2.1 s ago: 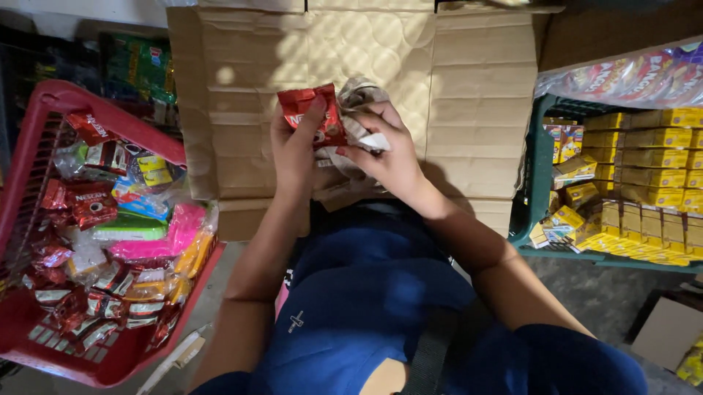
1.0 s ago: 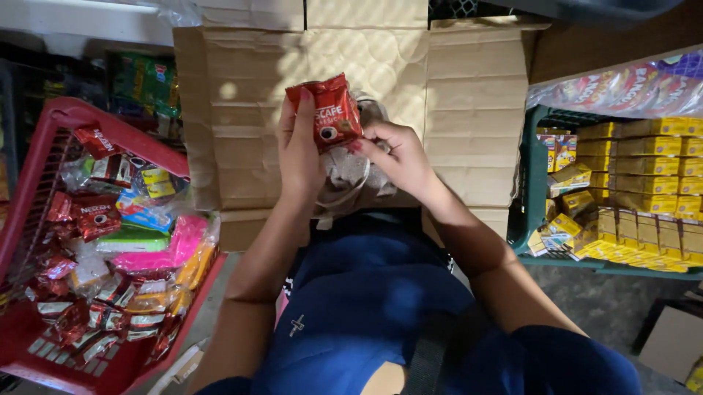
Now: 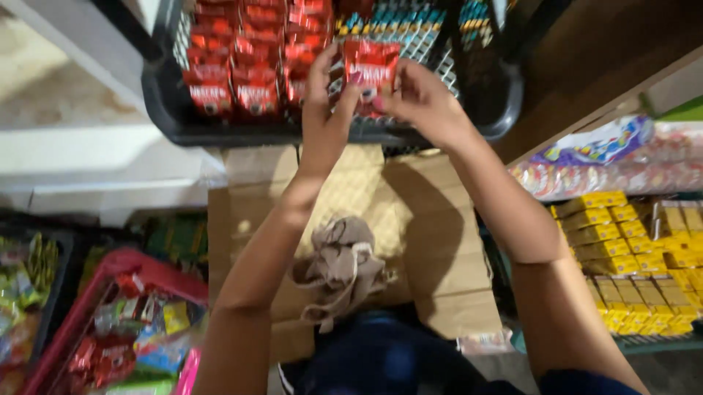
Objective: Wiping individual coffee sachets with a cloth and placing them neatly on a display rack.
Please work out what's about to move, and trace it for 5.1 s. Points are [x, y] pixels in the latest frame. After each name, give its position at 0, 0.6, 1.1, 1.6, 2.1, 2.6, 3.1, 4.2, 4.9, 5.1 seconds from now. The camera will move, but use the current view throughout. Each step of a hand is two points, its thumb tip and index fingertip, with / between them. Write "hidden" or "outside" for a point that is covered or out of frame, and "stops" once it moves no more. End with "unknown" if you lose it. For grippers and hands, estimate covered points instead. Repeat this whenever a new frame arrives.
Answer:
red Nescafe coffee sachet: [370, 75] outside [358, 7] outside outside outside outside outside outside outside
left hand: [357, 91]/[337, 47] [365, 19]/outside [365, 36]/[349, 6] [374, 38]/[354, 11] [400, 109]/[393, 66] [320, 167]/[326, 132] [309, 168]/[312, 134] [281, 184]/[292, 159] [276, 190]/[285, 166] [276, 191]/[285, 167]
right hand: [381, 104]/[377, 77] [358, 6]/[367, 12] [359, 4]/[361, 5] [365, 16]/[370, 9] [367, 22]/outside [336, 20]/outside [336, 13]/outside outside outside outside

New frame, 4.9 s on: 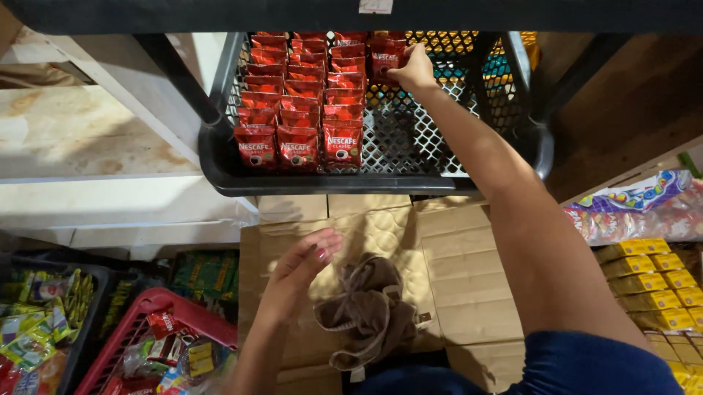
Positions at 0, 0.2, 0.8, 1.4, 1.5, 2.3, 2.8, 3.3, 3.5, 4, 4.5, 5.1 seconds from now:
red Nescafe coffee sachet: [386, 61] [384, 63] [395, 76] hidden hidden hidden hidden hidden hidden hidden hidden hidden
red Nescafe coffee sachet: [136, 387] [136, 387] [136, 387] [136, 387] [136, 387] [136, 387] outside outside outside [314, 373] [284, 374] [310, 344]
beige wiping cloth: [367, 308] [367, 308] [367, 308] [367, 308] [367, 308] [367, 308] [367, 308] [367, 308] [367, 308] [367, 308] [367, 308] [301, 368]
left hand: [322, 256]/[332, 233] [322, 257]/[332, 234] [297, 295]/[309, 270] outside/[227, 372] outside outside outside outside outside [245, 377]/[280, 354] [260, 369]/[288, 360] [282, 354]/[294, 341]
right hand: [390, 74]/[406, 54] [384, 76]/[409, 52] [428, 103]/[433, 83] outside/[245, 393] outside outside outside outside outside outside/[284, 369] [333, 376]/[353, 362] [295, 376]/[305, 364]

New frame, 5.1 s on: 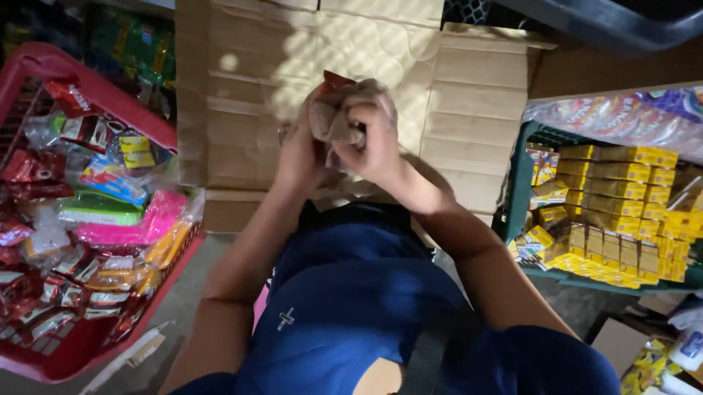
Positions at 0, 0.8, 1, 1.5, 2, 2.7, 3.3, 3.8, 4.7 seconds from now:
red Nescafe coffee sachet: [333, 97] [332, 109] [337, 108] [339, 103] [339, 111] [309, 100] [306, 113] [311, 113] [305, 115]
beige wiping cloth: [349, 123] [353, 136] [349, 139] [351, 138] [358, 136] [384, 133] [356, 131] [356, 137] [352, 136]
left hand: [311, 98]/[324, 86] [318, 99]/[332, 89] [319, 99]/[330, 90] [321, 102]/[330, 93] [325, 102]/[331, 89] [303, 111]/[301, 86] [322, 110]/[306, 101] [333, 106]/[315, 99] [308, 95]/[304, 104]
right hand: [329, 130]/[346, 120] [351, 114]/[351, 97] [348, 128]/[347, 112] [351, 125]/[348, 111] [364, 100]/[364, 86] [432, 145]/[419, 120] [339, 132]/[347, 98] [339, 145]/[351, 110] [341, 147]/[343, 136]

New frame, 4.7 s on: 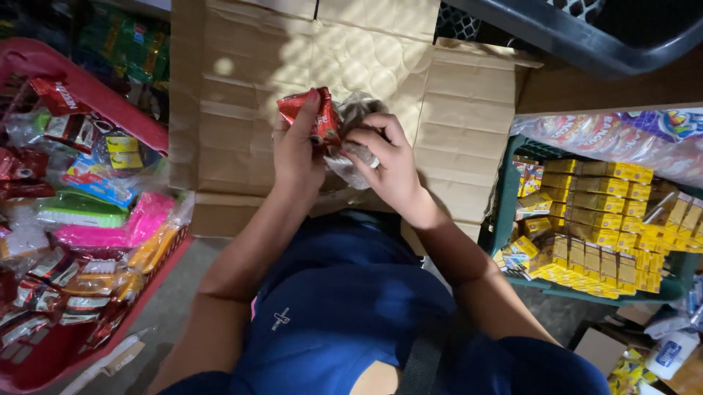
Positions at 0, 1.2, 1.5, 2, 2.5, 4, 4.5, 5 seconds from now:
red Nescafe coffee sachet: [311, 116] [331, 144] [327, 137] [338, 142] [347, 118] [327, 116] [325, 124] [324, 130]
beige wiping cloth: [354, 138] [373, 150] [372, 152] [372, 161] [364, 171] [362, 144] [359, 138] [357, 134]
left hand: [311, 97]/[306, 106] [324, 110]/[330, 111] [310, 109]/[304, 105] [319, 112]/[316, 111] [316, 111]/[322, 116] [320, 107]/[326, 96] [338, 131]/[333, 109] [333, 128]/[332, 117]
right hand: [343, 149]/[345, 138] [368, 160]/[367, 146] [388, 145]/[384, 116] [363, 141]/[360, 145] [361, 141]/[359, 145] [365, 133]/[367, 122] [359, 130]/[352, 107] [346, 142]/[335, 132]

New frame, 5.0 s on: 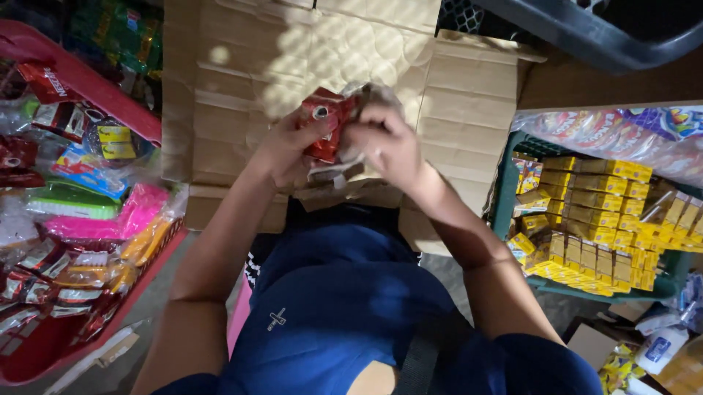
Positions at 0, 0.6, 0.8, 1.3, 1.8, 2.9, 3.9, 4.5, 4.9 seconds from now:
red Nescafe coffee sachet: [325, 124] [331, 116] [329, 114] [332, 115] [330, 122] [318, 111] [323, 113] [324, 120] [324, 122]
left hand: [335, 122]/[333, 112] [320, 99]/[325, 86] [326, 101]/[329, 83] [311, 97]/[319, 84] [318, 98]/[325, 87] [308, 88]/[334, 96] [313, 89]/[332, 105] [315, 93]/[335, 109] [297, 89]/[311, 78]
right hand: [349, 137]/[338, 127] [346, 105]/[345, 98] [343, 125]/[334, 116] [362, 90]/[359, 81] [351, 113]/[351, 103] [315, 138]/[311, 131] [320, 138]/[316, 131] [353, 100]/[350, 95] [345, 121]/[341, 114]

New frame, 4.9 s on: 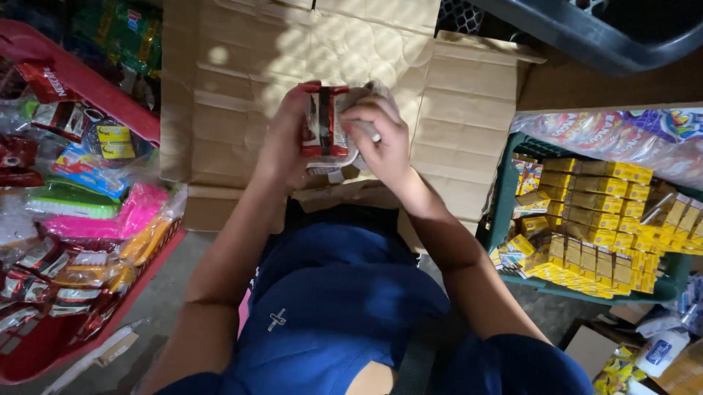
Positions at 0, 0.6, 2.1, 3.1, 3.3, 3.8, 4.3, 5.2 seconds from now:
red Nescafe coffee sachet: [326, 122] [318, 120] [327, 129] [346, 131] [354, 124] [372, 119] [369, 126] [377, 105]
beige wiping cloth: [360, 127] [358, 130] [363, 118] [356, 168] stops
left hand: [300, 89]/[314, 78] [317, 101]/[308, 86] [319, 100]/[322, 93] [369, 153]/[349, 84] [363, 142]/[356, 112] [363, 136]/[346, 130] [356, 131]/[342, 129] [356, 131]/[357, 146]
right hand: [347, 121]/[343, 114] [349, 112]/[345, 107] [344, 106]/[337, 100] [361, 128]/[362, 126] [379, 110]/[380, 114] [401, 100]/[396, 102] [395, 101]/[391, 110] [415, 82]/[410, 88]

